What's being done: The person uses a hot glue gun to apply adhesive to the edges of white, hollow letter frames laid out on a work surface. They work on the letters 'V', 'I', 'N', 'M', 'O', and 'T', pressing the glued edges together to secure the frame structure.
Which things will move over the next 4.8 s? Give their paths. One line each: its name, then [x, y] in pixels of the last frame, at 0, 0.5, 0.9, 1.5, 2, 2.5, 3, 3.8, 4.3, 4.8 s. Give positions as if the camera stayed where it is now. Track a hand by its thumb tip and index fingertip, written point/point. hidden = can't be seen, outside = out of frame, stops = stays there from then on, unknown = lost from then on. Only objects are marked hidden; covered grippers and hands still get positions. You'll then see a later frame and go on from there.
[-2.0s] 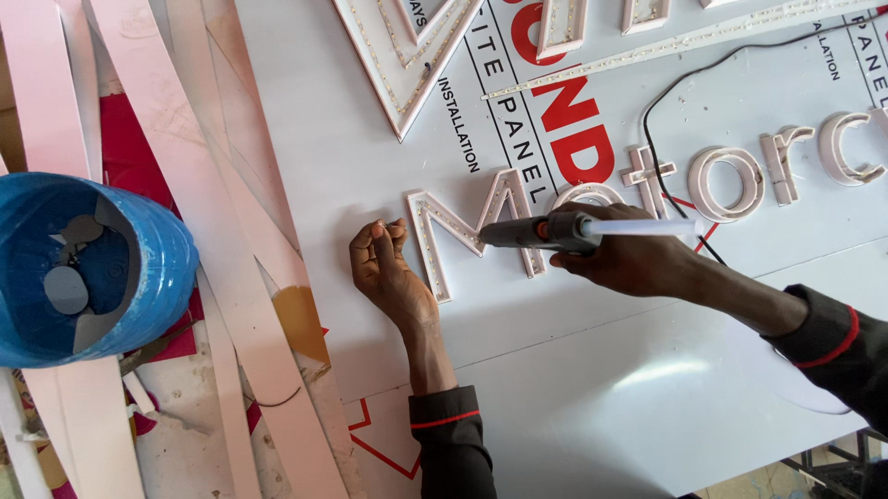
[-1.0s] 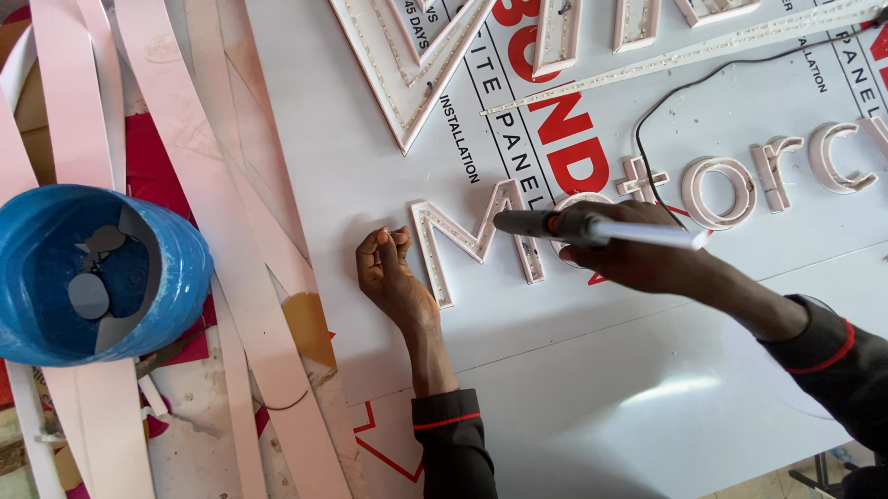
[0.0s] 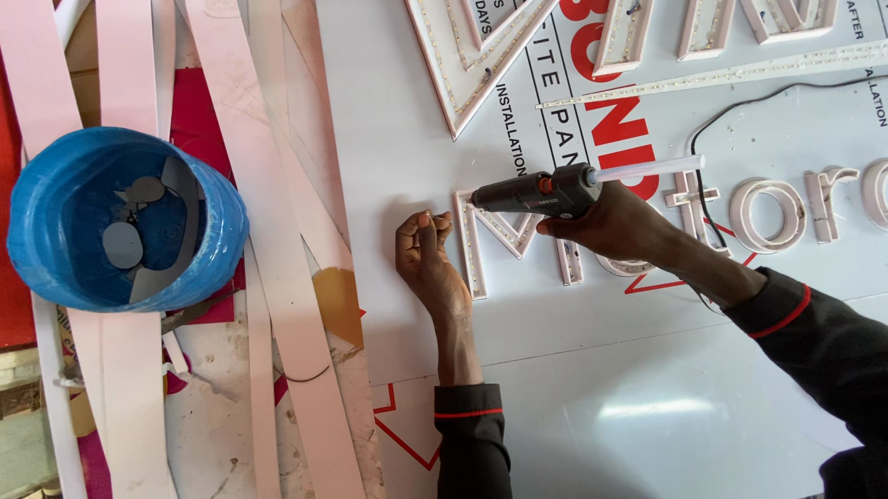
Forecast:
black hot glue gun: [547, 193] [539, 198] [544, 198] [543, 202] [545, 200] [556, 226] [541, 267] [527, 265] [523, 252] [532, 213]
left hand: [422, 219]/[428, 216] [421, 216]/[428, 214] [421, 216]/[428, 215] [423, 216]/[429, 215] [422, 217]/[427, 215] [406, 220]/[411, 218] stops
right hand: [548, 225]/[545, 196] [555, 235]/[556, 209] [566, 239]/[569, 219] [571, 242]/[568, 226] [556, 233]/[551, 206] [557, 272]/[539, 241] [544, 302]/[543, 271] [551, 295]/[560, 272] [540, 278]/[546, 262] [557, 248]/[539, 218]

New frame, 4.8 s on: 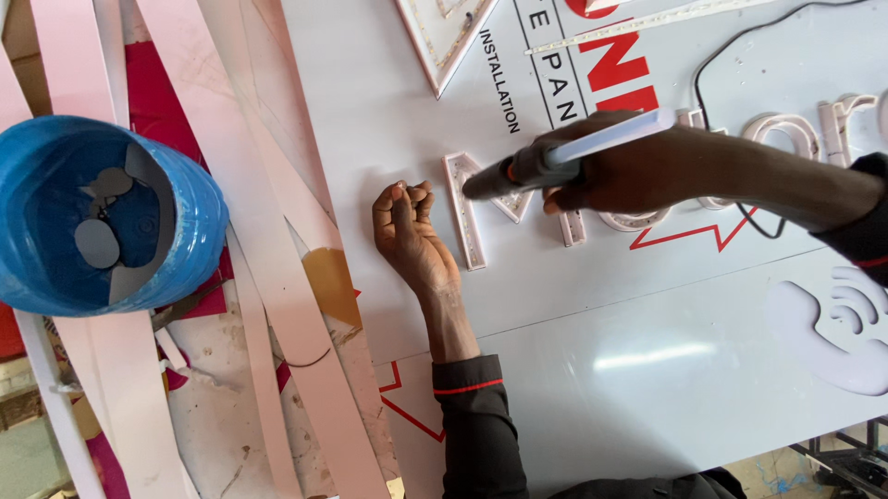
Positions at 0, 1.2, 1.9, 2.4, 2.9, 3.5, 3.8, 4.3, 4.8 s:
black hot glue gun: [527, 171] [517, 175] [565, 167] [538, 171] [518, 184] [531, 135] [605, 138] [661, 145] [641, 143]
right hand: [557, 206]/[535, 176] [537, 212]/[532, 165] [581, 215]/[547, 168] [539, 215]/[539, 168] [544, 216]/[528, 161] [567, 155]/[567, 140] [601, 198]/[615, 179] [648, 186]/[653, 161] [631, 179]/[642, 149]

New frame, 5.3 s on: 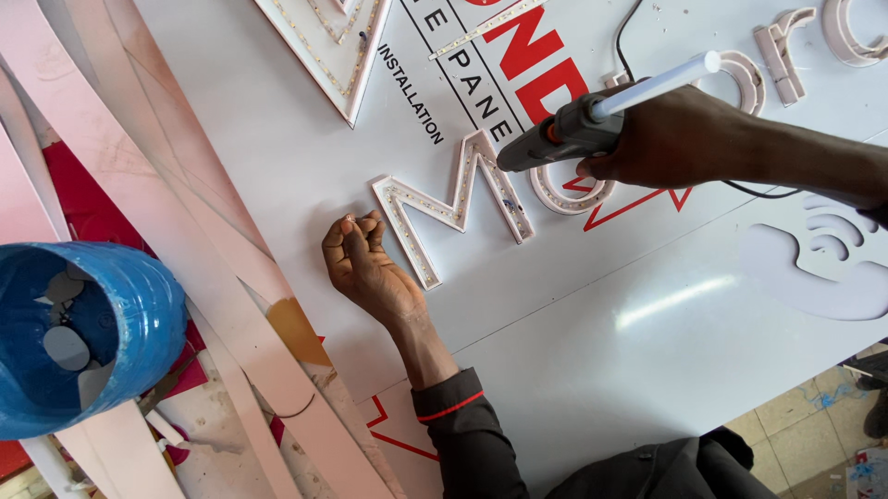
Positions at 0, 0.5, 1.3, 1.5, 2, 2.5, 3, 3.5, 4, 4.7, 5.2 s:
black hot glue gun: [566, 133] [547, 140] [530, 117] [531, 108] [538, 129] [567, 177] [751, 183] [854, 173] [764, 106] [749, 48] outside
left hand: [347, 225]/[353, 223] [348, 224]/[353, 223] [347, 220]/[350, 221] [348, 222]/[352, 220] [348, 221]/[353, 222] [344, 213]/[349, 209] [349, 201]/[354, 203] [486, 206]/[483, 202] [503, 206]/[502, 201] [500, 210]/[500, 209] [494, 211]/[494, 210]
right hand: [590, 167]/[585, 139] [579, 168]/[590, 147] [559, 165]/[565, 138] [562, 158]/[564, 130] [565, 173]/[578, 151] [572, 218]/[589, 199] [728, 223]/[724, 213] [819, 213]/[787, 188] [764, 116]/[717, 105] [754, 80]/[710, 69] outside/[797, 19]

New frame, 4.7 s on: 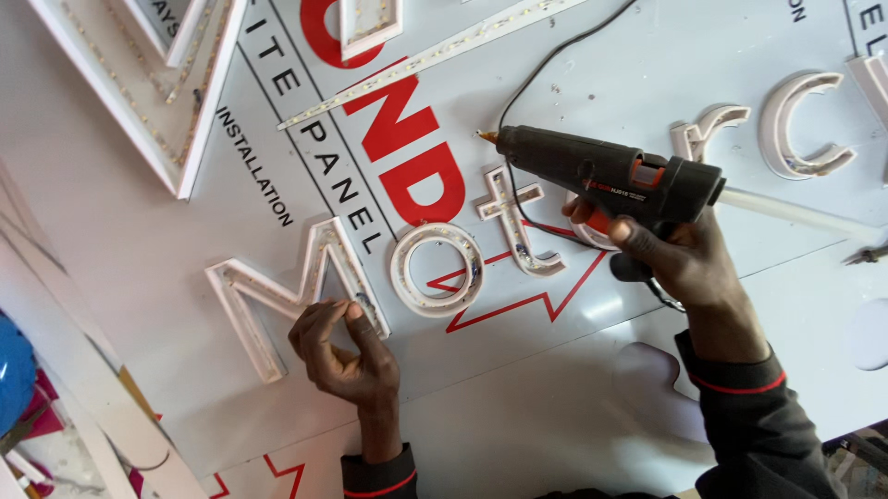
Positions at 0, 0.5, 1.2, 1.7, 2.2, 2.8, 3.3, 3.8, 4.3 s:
black hot glue gun: [622, 179] [758, 134] [565, 243] [477, 228] [416, 270] [403, 273] [410, 283] [405, 291] [451, 305]
left hand: [346, 307]/[345, 306] [342, 305]/[340, 305] [350, 294]/[345, 292] [333, 289]/[330, 293] [392, 335]/[402, 263] [395, 322]/[394, 281] [403, 343]/[401, 288] [407, 337]/[396, 301] [447, 359]/[437, 319]
right hand: [612, 227]/[587, 185] [819, 174]/[697, 138] [581, 274]/[542, 281] [493, 275]/[493, 220] [455, 298]/[451, 236] [449, 295]/[444, 261] [458, 300]/[451, 266] [449, 315]/[458, 282] [491, 337]/[516, 320]

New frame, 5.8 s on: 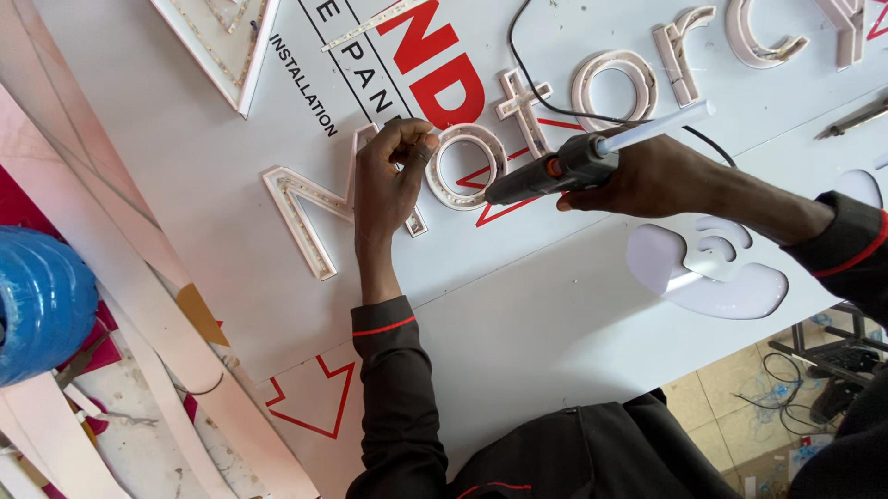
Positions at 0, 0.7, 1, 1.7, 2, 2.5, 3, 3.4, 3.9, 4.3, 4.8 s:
black hot glue gun: [559, 172] [547, 171] [545, 173] [535, 196] [540, 192] [555, 103] [542, 97] [544, 94] [560, 97] [556, 100] [537, 110]
left hand: [435, 137]/[434, 129] [542, 201]/[544, 154] [537, 204]/[538, 158] [442, 141]/[442, 138] [434, 140]/[437, 136] [412, 123]/[425, 116] [528, 109]/[541, 68] [528, 105]/[542, 73] [544, 105]/[551, 68] [541, 109]/[547, 67] [533, 122]/[535, 93]
right hand: [559, 213]/[573, 181] [574, 208]/[552, 157] [569, 199]/[546, 154] [584, 197]/[566, 194] [580, 178]/[586, 180] [568, 141]/[529, 101] [542, 142]/[542, 85] [556, 139]/[567, 109] [562, 141]/[576, 108] [577, 131]/[588, 103] [570, 134]/[570, 109]

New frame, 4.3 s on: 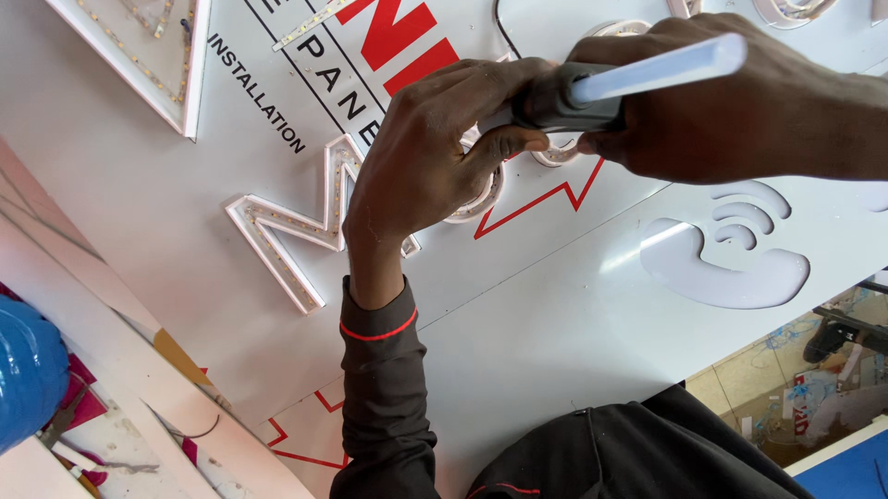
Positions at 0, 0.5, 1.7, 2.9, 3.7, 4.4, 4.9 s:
black hot glue gun: [555, 103] [532, 114] [566, 103] [647, 125] [694, 81] outside outside
left hand: [540, 124]/[545, 71] [531, 139]/[532, 101] [541, 122]/[552, 90] [472, 62]/[480, 51] [672, 110]/[699, 53] outside [549, 22]/outside
right hand: [580, 133]/[591, 96] [572, 134]/[570, 104] [570, 158]/[573, 131] [650, 189]/[641, 175] [676, 131]/[681, 87] [706, 8]/outside [550, 48]/outside

